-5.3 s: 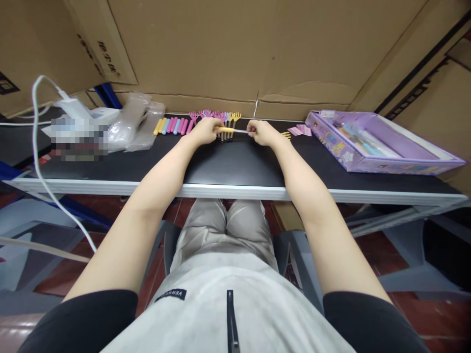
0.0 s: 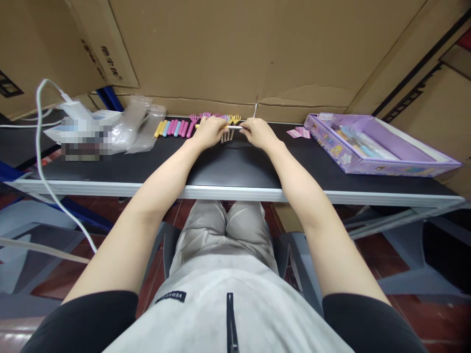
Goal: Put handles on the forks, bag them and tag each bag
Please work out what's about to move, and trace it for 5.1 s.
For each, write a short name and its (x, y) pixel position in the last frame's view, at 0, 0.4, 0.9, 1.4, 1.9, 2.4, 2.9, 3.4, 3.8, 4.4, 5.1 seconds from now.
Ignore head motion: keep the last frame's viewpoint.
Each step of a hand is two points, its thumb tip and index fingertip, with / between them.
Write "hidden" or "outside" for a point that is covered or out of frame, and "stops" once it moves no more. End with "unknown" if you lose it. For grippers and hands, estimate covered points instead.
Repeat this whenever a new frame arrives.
yellow hand-shaped fork with telescopic metal shaft: (244, 127) (246, 129) (246, 129) (245, 128) (244, 126) (242, 125) (238, 119) (245, 118) (246, 118) (247, 116) (248, 114)
left hand: (225, 130)/(226, 132) (221, 132)/(223, 134) (220, 135)/(219, 140) (225, 131)/(222, 136) (224, 130)/(225, 132) (222, 130)/(224, 132) (217, 127)/(220, 128) (224, 128)/(224, 130) stops
right hand: (241, 130)/(239, 135) (245, 130)/(242, 134) (246, 130)/(244, 137) (243, 130)/(242, 136) (241, 128)/(239, 133) (241, 129)/(237, 127) (247, 118)/(250, 118) (239, 114)/(247, 119) (239, 111)/(248, 118) (240, 107)/(249, 116) (238, 107)/(249, 115)

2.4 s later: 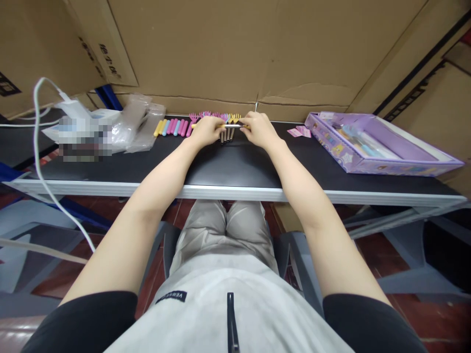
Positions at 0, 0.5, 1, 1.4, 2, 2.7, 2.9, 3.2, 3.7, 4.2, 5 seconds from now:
yellow hand-shaped fork with telescopic metal shaft: (242, 125) (238, 118) (245, 117) (246, 117) (247, 115) (248, 113) (248, 114) (249, 112) (258, 108) (264, 113) (268, 113)
yellow handle sleeve: (216, 126) (210, 125) (215, 126) (216, 126) (218, 127) (219, 127) (219, 127) (218, 123) (204, 123) (194, 122) (204, 122)
left hand: (222, 129)/(224, 131) (217, 126)/(219, 127) (224, 127)/(224, 130) (225, 127)/(225, 129) (226, 126)/(224, 131) (227, 126)/(224, 132) (227, 126)/(224, 132) (226, 123)/(226, 127) (212, 122)/(211, 127) (204, 123)/(201, 129) unknown
right hand: (241, 128)/(237, 126) (247, 117)/(250, 117) (239, 113)/(247, 118) (239, 110)/(248, 117) (240, 106)/(249, 115) (238, 106)/(249, 114) (239, 104)/(249, 112) (239, 104)/(250, 111) (276, 94)/(278, 105) (304, 104)/(303, 109) (310, 91)/(312, 112)

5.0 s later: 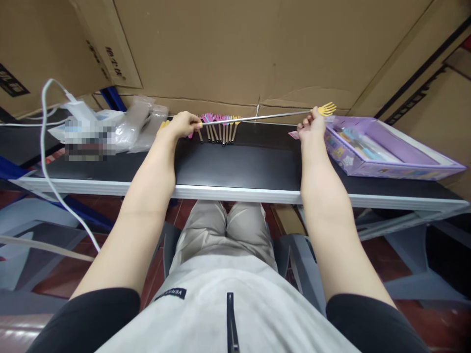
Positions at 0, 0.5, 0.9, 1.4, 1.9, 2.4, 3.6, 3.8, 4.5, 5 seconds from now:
yellow hand-shaped fork with telescopic metal shaft: (269, 116) (255, 113) (252, 113) (251, 114) (270, 111) (276, 114) (254, 115) (255, 111) (266, 110) (272, 115)
yellow handle sleeve: (207, 124) (214, 124) (217, 126) (220, 126) (197, 123) (192, 118) (223, 126) (222, 122) (194, 115) (189, 116)
right hand: (311, 94)/(313, 115) (265, 91)/(266, 112) (254, 93)/(259, 114) (246, 104)/(254, 115) (309, 88)/(309, 103) (330, 109)/(327, 114) (249, 99)/(258, 117) (252, 96)/(258, 112) (310, 95)/(307, 110) (326, 113)/(326, 118)

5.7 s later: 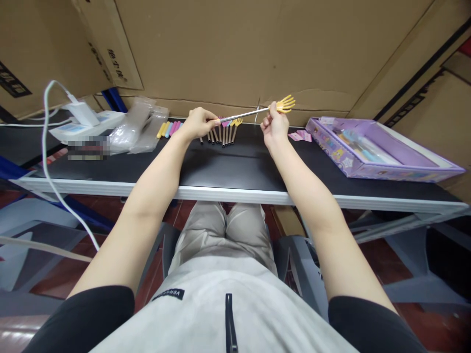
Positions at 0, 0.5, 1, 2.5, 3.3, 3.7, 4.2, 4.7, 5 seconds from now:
yellow hand-shaped fork with telescopic metal shaft: (258, 111) (251, 118) (252, 119) (233, 118) (242, 123) (260, 128) (261, 128) stops
yellow handle sleeve: (210, 123) (221, 129) (225, 135) (225, 147) (246, 136) (262, 140) (263, 140) stops
left hand: (218, 124)/(218, 128) (229, 131)/(227, 135) (235, 133)/(231, 141) (231, 128)/(227, 137) (226, 128)/(224, 135) (221, 128)/(219, 136) stops
right hand: (265, 90)/(271, 113) (241, 101)/(255, 119) (245, 101)/(257, 120) (222, 139)/(227, 134) (245, 140)/(243, 132) (261, 141)/(262, 135) (260, 141)/(262, 135) (263, 141)/(265, 135) (265, 141)/(267, 136)

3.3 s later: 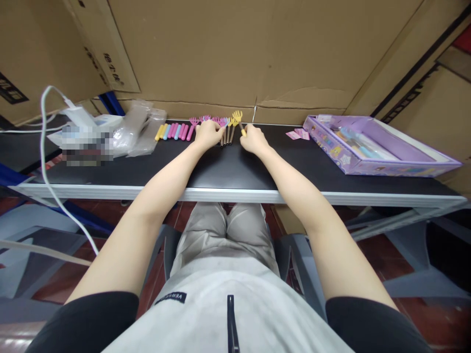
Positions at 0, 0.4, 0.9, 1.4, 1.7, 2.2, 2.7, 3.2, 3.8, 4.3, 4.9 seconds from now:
yellow hand-shaped fork with telescopic metal shaft: (239, 123) (258, 128) (259, 128) stops
yellow handle sleeve: (244, 135) (261, 140) (262, 139) (263, 139) (265, 141) (265, 141) (266, 141) (266, 140) hidden hidden hidden
left hand: (223, 128)/(222, 136) (219, 128)/(217, 136) (220, 129)/(219, 136) (220, 129)/(217, 137) (220, 130)/(218, 136) (220, 128)/(217, 136) (219, 128)/(217, 137) (220, 128)/(218, 137) (220, 129)/(219, 136) (217, 126)/(215, 131) (168, 117)/(145, 112)
right hand: (243, 139)/(241, 132) (259, 140)/(260, 134) (258, 140)/(260, 134) (261, 140)/(263, 135) (263, 140)/(265, 135) (264, 139)/(267, 136) (265, 139)/(268, 136) (266, 139)/(268, 136) (249, 137)/(244, 140) (246, 142)/(243, 144) (247, 143)/(243, 145)

